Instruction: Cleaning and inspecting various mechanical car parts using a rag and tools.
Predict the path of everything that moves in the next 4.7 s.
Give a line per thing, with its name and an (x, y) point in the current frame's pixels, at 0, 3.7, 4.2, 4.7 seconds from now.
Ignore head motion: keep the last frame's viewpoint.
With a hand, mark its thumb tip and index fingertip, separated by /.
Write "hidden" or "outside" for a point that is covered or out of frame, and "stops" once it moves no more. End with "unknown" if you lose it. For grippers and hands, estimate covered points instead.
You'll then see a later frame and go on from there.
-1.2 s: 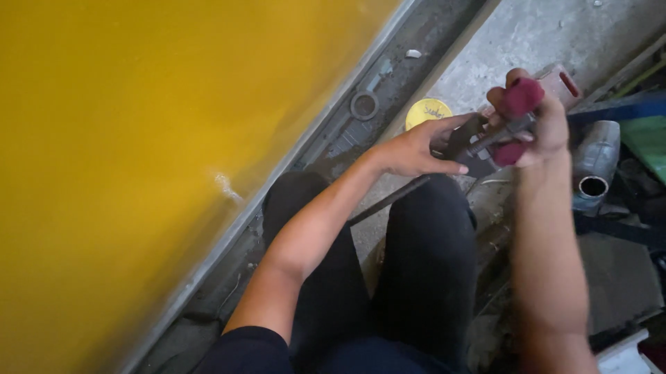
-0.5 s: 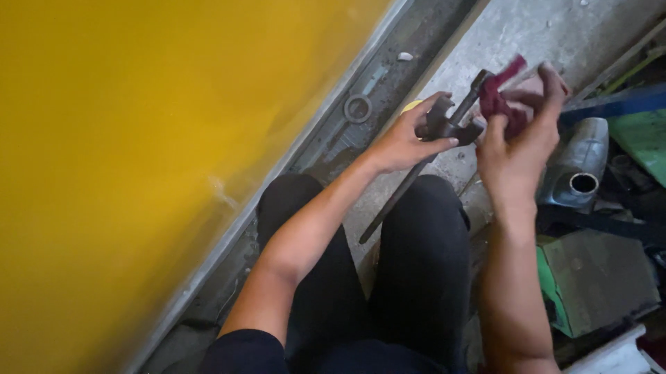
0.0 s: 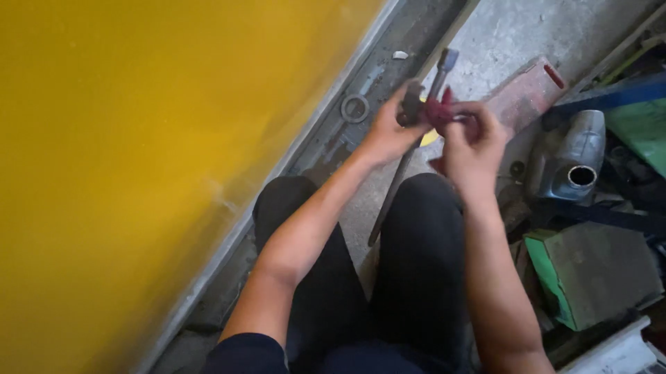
dark red rag: (447, 116) hidden hidden outside
left hand: (433, 123)/(421, 83) outside outside outside

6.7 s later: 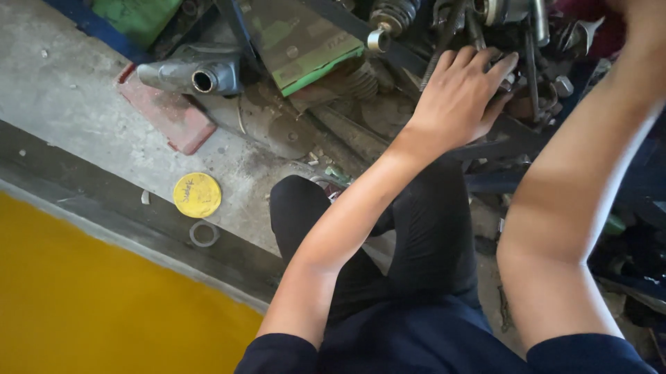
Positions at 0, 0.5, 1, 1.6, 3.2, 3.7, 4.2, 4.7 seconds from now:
dark red rag: hidden hidden hidden (492, 142) hidden hidden (639, 47) (628, 55)
left hand: (502, 95)/(513, 51) (505, 99)/(506, 54) (508, 130)/(526, 103) (468, 120)/(485, 91) (468, 96)/(480, 49) (472, 101)/(484, 51) (464, 99)/(472, 55) (464, 99)/(473, 54)

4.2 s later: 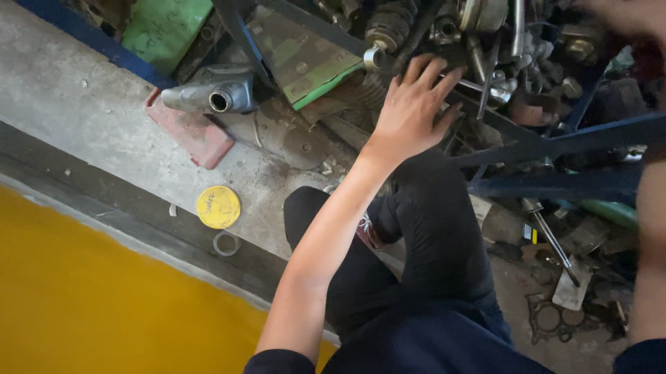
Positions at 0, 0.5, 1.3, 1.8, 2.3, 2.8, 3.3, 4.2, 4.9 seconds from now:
dark red rag: (645, 50) (632, 59) (608, 75) (617, 81) (609, 101) (594, 96) (547, 99) (364, 108) (388, 151)
small shiny hex nut: (571, 88) (571, 88) (571, 88) (571, 88) (580, 106) (572, 94) hidden hidden (285, 253)
left hand: (455, 110)/(460, 67) (455, 109)/(460, 66) (460, 106)/(467, 96) (464, 102)/(467, 93) (475, 103)/(475, 82) (465, 101)/(467, 75) (476, 182)/(482, 132) (353, 129)/(369, 113) (346, 137)/(362, 112)
right hand: (591, 27)/(604, 23) (567, 59)/(604, 54) (575, 75)/(611, 71) (580, 87)/(621, 80) (581, 116)/(597, 100) (576, 107)/(594, 98) unknown

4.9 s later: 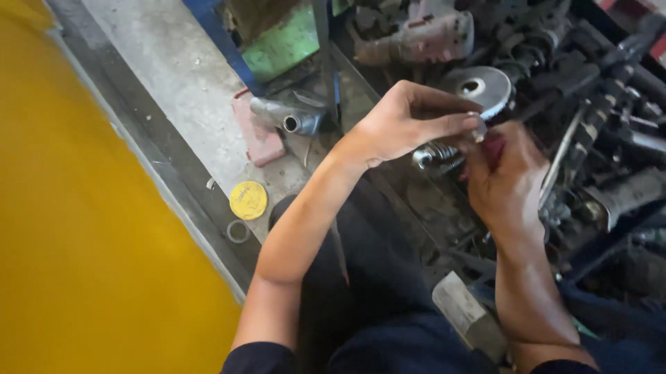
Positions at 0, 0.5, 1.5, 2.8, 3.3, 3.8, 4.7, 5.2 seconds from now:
dark red rag: (491, 149) (466, 207) (407, 163) (356, 184) (357, 184) (363, 189) (413, 224) (508, 273)
small shiny hex nut: (476, 128) (457, 173) (393, 140) (338, 168) (327, 180) (326, 198) (430, 181) (586, 153)
left hand: (467, 121)/(480, 110) (446, 176)/(469, 152) (380, 143)/(401, 137) (330, 150)/(372, 122) (323, 146)/(344, 109) (332, 182)/(345, 135) (419, 195)/(431, 161) (579, 166)/(598, 135)
right hand: (471, 133)/(491, 134) (457, 183)/(453, 172) (394, 147)/(407, 144) (344, 175)/(352, 166) (342, 172)/(350, 163) (344, 181)/(346, 174) (444, 181)/(417, 156) (539, 266)/(507, 254)

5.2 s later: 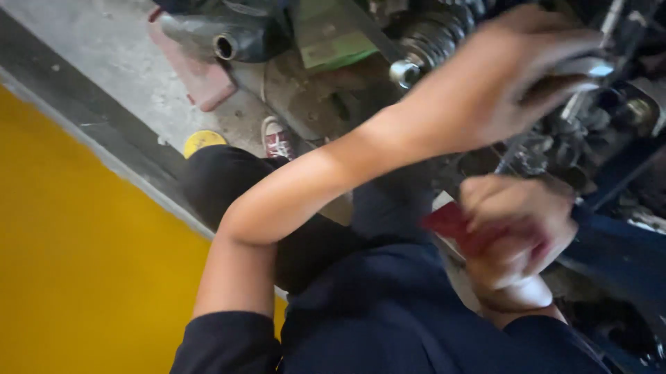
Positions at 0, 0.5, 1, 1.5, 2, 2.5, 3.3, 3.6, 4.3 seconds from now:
dark red rag: (484, 231) (471, 239) (449, 236) (436, 228) (442, 248) (395, 238) (226, 114) (248, 95) (182, 160)
small shiny hex nut: (591, 69) (594, 121) (596, 152) (596, 152) (596, 152) (596, 152) hidden hidden hidden
chrome ratchet wrench with black grip: (466, 185) (466, 185) (466, 185) (482, 149) hidden hidden (164, 222) (165, 196) (143, 253)
left hand: (580, 89)/(609, 42) (652, 117)/(662, 115) (466, 97)/(485, 88) (482, 141)/(493, 127) (541, 134)/(534, 130) (397, 132)/(399, 122) (205, 158)/(227, 140) (216, 152)/(246, 152) (166, 202)/(162, 201)
right hand: (518, 224)/(486, 205) (436, 252)/(449, 227) (415, 237)/(431, 219) (405, 232)/(417, 215) (413, 254)/(423, 231) (391, 245)/(390, 217) (225, 83)/(208, 89) (229, 88)/(216, 99) (165, 150)/(188, 169)

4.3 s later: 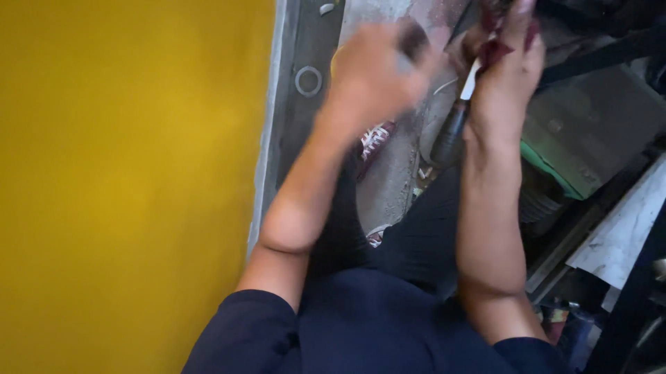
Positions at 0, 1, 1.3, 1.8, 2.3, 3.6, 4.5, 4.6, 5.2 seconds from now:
dark red rag: (502, 36) (384, 114) (408, 136) (413, 110) (455, 134) (552, 118) (501, 125) (512, 141) (644, 158)
chrome ratchet wrench with black grip: (468, 88) (369, 73) (380, 82) (392, 111) (451, 105) (526, 83) (492, 133) (497, 140) (631, 163)
left hand: (445, 50)/(433, 42) (380, 15)/(365, 5) (359, 18)/outside (417, 69)/(405, 50) (439, 81)/(445, 35) (445, 114)/(455, 87) (437, 126)/(445, 118) (436, 130)/(453, 117) (490, 153)/(526, 126)
right hand: (523, 13)/(480, 47) (352, 116)/(370, 103) (388, 163)/(384, 165) (387, 96)/(388, 120) (448, 68)/(437, 86) (645, 112)/(551, 103) (502, 100)/(487, 133) (508, 118)/(488, 150) outside/(608, 157)

